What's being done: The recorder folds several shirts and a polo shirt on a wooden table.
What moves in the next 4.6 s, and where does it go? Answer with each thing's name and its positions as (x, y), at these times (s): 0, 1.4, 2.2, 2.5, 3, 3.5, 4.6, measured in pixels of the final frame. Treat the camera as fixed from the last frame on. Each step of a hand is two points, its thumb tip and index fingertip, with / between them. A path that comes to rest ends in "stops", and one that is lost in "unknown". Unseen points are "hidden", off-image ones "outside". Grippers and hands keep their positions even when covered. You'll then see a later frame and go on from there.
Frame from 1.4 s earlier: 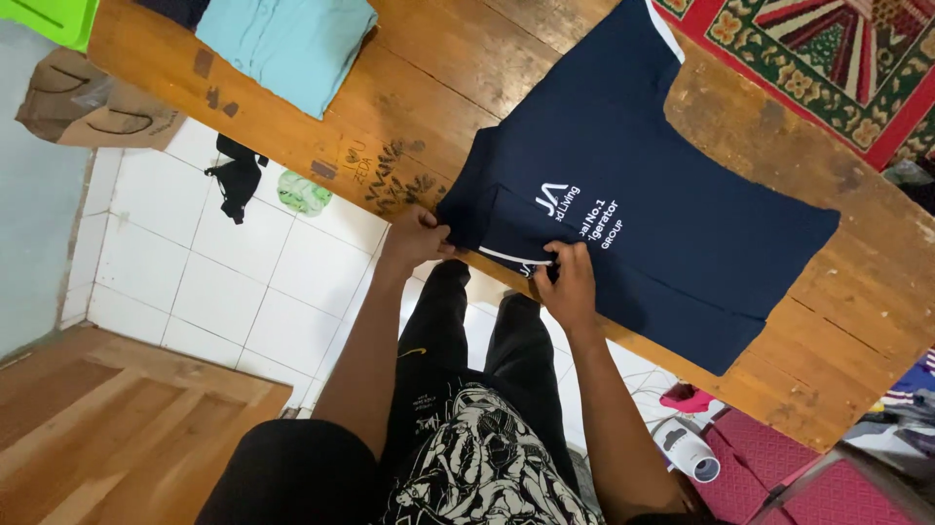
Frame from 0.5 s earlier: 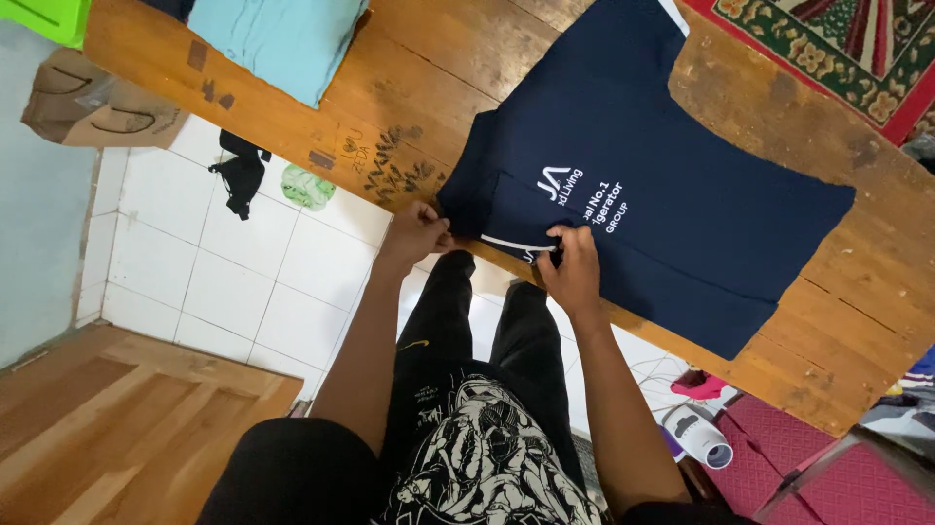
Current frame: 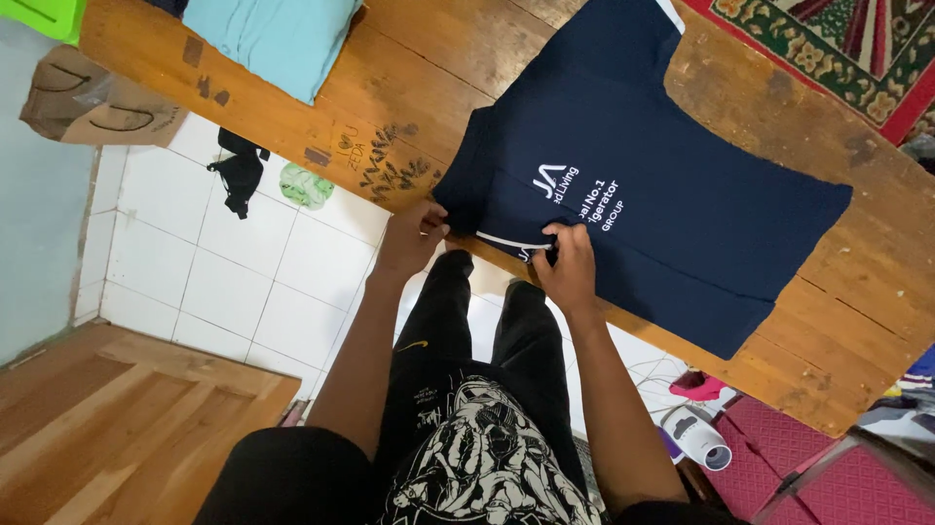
navy polo shirt: (631, 187) (638, 189) (653, 211) (665, 227) (657, 222) (675, 223) (627, 256)
left hand: (447, 228)/(442, 216) (466, 220)/(459, 210) (594, 261)/(599, 216) (595, 186)/(587, 153) (593, 47)/(594, 23) (592, 55)/(586, 10) (484, 220)/(472, 198)
right hand: (539, 251)/(546, 232) (555, 255)/(558, 230) (737, 322)/(765, 302) (796, 283)/(822, 262) (814, 233)/(832, 214) (855, 260)/(866, 249) (732, 347)/(744, 333)

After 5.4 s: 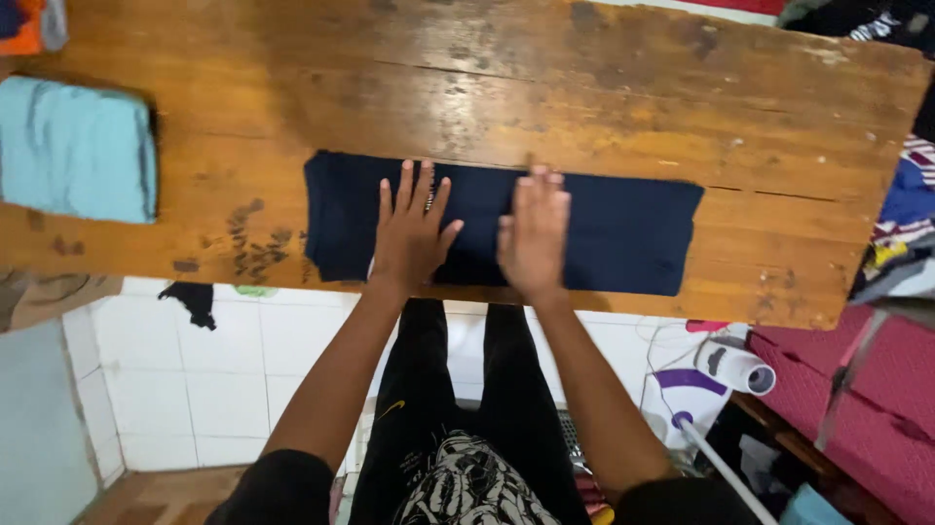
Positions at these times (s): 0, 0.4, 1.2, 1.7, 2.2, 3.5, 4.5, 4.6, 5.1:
left hand: (459, 225)/(446, 180) (472, 226)/(457, 176) (469, 230)/(451, 176) (311, 164)/(289, 130) (369, 287)/(326, 249) (400, 230)/(390, 188) (404, 230)/(398, 183) (403, 232)/(397, 187) (602, 287)/(594, 232)
right hand: (508, 220)/(527, 177) (625, 220)/(664, 186) (645, 221)/(683, 192) (602, 218)/(630, 185) (410, 257)/(410, 221) (416, 231)/(421, 194) (661, 258)/(704, 252) (659, 260)/(693, 253) (653, 257)/(670, 255)

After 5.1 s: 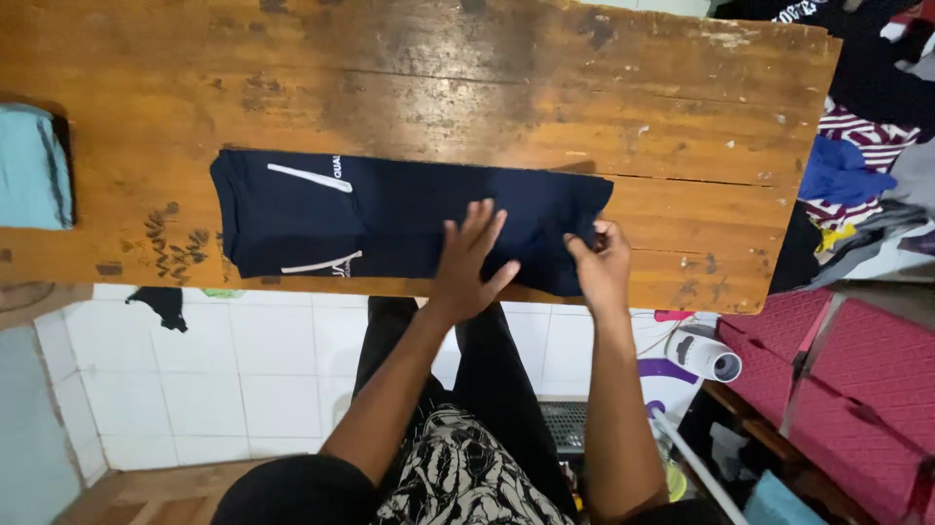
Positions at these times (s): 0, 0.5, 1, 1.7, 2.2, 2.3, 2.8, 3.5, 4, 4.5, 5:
navy polo shirt: (409, 219) (371, 211) (373, 200) (386, 206) (391, 209) (391, 213) (388, 207) (390, 205) (400, 205) (391, 215) (379, 202)
left hand: (514, 269)/(499, 213) (409, 210)/(444, 198) (423, 207)/(416, 176) (435, 213)/(433, 189) (458, 224)/(449, 185) (458, 224)/(449, 185) (460, 226)/(450, 187) (489, 229)/(476, 189) (472, 219)/(475, 195) (378, 219)/(403, 195) (240, 206)/(288, 172)
right hand: (569, 236)/(584, 233) (492, 228)/(503, 201) (467, 222)/(484, 181) (468, 218)/(475, 183) (518, 207)/(533, 174) (532, 210)/(548, 179) (517, 262)/(522, 232) (520, 213)/(521, 214) (437, 230)/(447, 209) (418, 228)/(421, 186) (400, 225)/(407, 185)

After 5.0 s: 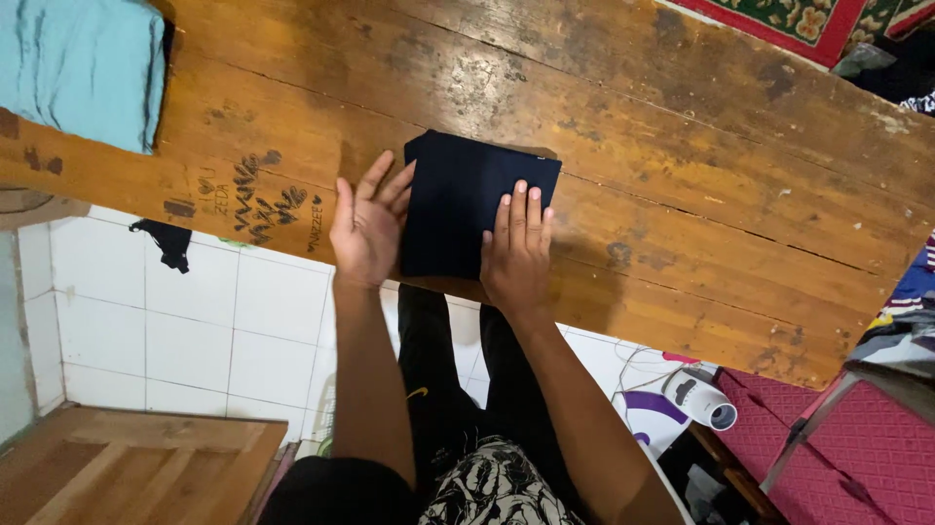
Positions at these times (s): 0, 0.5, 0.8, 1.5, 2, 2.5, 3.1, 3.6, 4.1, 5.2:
navy polo shirt: (476, 207) (475, 209) (473, 210) (465, 193) (445, 189) (440, 149) (299, 381) (215, 505) (247, 469) (24, 389)
left hand: (338, 179)/(392, 154) (482, 215)/(472, 163) (482, 223)/(474, 162) (475, 240)/(465, 179) (436, 196)/(485, 197) (424, 182)/(459, 155) (299, 329)/(275, 276) outside/(65, 490) (206, 516)/(97, 463) outside
right hand: (486, 233)/(507, 196) (502, 206)/(530, 170) (504, 214)/(531, 174) (507, 205)/(558, 187) (446, 268)/(473, 236) (332, 468)/(317, 442) (157, 349)/(188, 310) (94, 405)/(26, 358) (141, 266)/(191, 231) outside/(41, 327)

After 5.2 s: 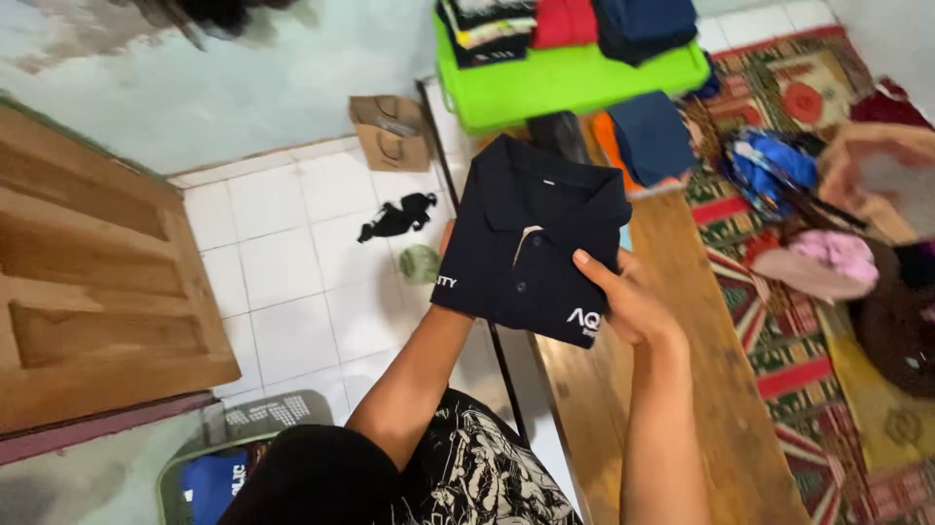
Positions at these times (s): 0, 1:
navy polo shirt: (530, 241) (505, 96)
left hand: (523, 230)/(500, 194) (421, 70)/(460, 69)
right hand: (580, 253)/(568, 242) (571, 73)/(553, 67)

